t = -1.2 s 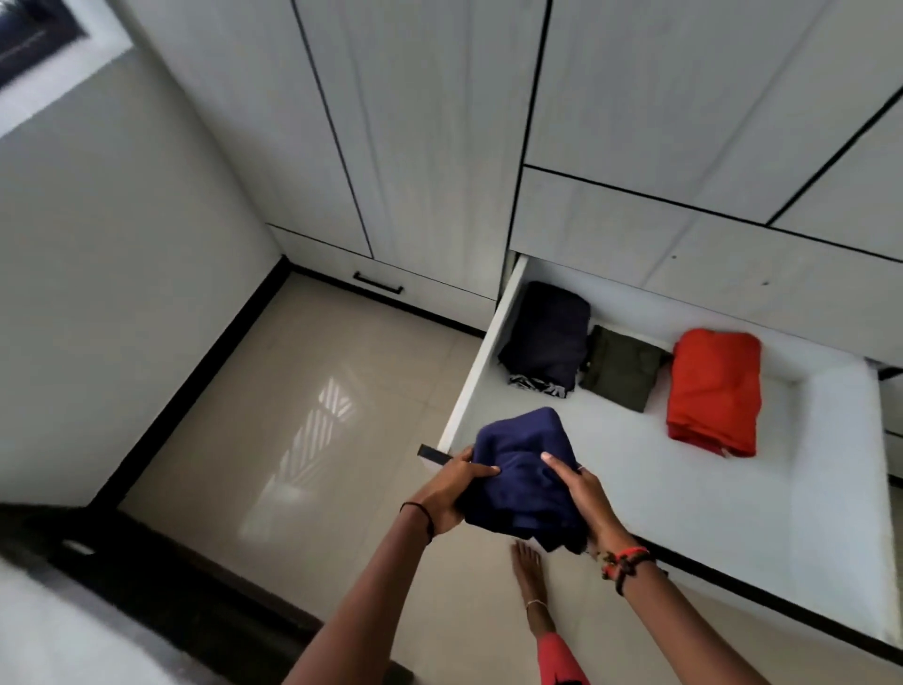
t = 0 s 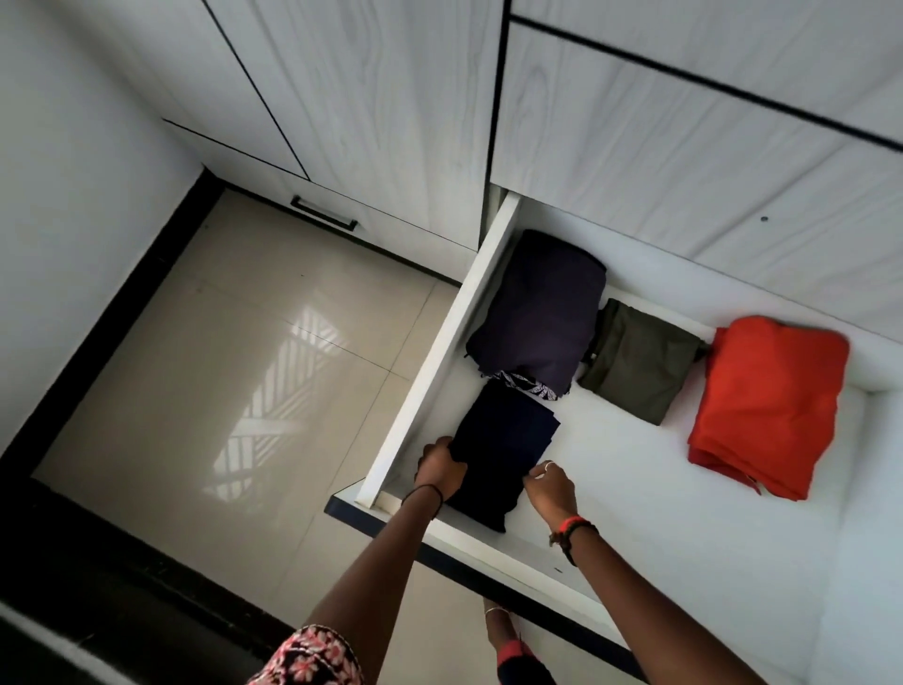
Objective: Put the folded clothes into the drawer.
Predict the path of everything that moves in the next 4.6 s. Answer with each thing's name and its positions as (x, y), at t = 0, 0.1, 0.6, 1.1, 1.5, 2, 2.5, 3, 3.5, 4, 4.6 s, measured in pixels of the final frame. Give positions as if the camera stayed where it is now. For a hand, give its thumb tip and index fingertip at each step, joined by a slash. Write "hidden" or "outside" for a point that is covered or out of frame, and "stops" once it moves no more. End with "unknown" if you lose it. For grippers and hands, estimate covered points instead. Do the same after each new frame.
folded brown and blue clothes stack: hidden hidden hidden outside outside outside outside outside outside outside (453, 555)
left hand: (461, 464)/(449, 440) (465, 463)/(454, 445) (310, 543)/(321, 535) outside outside outside outside outside outside outside (435, 535)/(420, 486)
right hand: (528, 481)/(528, 479) (525, 473)/(521, 467) (379, 515)/(371, 509) outside outside outside outside outside outside outside (486, 517)/(492, 500)

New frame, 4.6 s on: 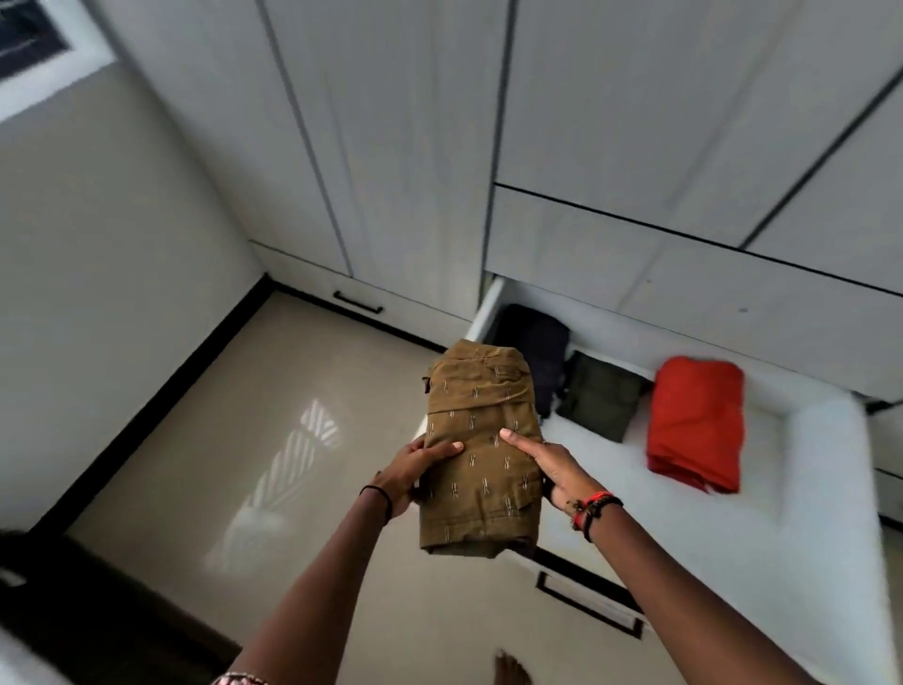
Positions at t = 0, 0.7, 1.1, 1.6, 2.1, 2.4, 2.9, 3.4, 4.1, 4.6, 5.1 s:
folded brown and blue clothes stack: (480, 449) (627, 464) (615, 486) (623, 485) stops
white drawer with black trim: (663, 473) (663, 473) (663, 473) (663, 473) (666, 472) (665, 469) (678, 436) (683, 416) (681, 387) (677, 356) (666, 338)
left hand: (468, 444)/(453, 436) (614, 456)/(585, 453) (590, 491)/(572, 475) (566, 482)/(562, 476) (583, 570)/(586, 556) (552, 621)/(565, 596) (594, 495)/(595, 493) (580, 514)/(594, 494) (613, 436)/(596, 450) (625, 391)/(631, 396) (615, 366)/(629, 363)
right hand: (498, 436)/(501, 444) (637, 461)/(635, 476) (623, 497)/(620, 503) (641, 518)/(647, 509) (626, 620)/(612, 581) (649, 684)/(609, 600) (654, 540)/(626, 512) (660, 503)/(642, 472) (671, 457)/(652, 432) (679, 405)/(708, 418) (697, 390)/(702, 373)

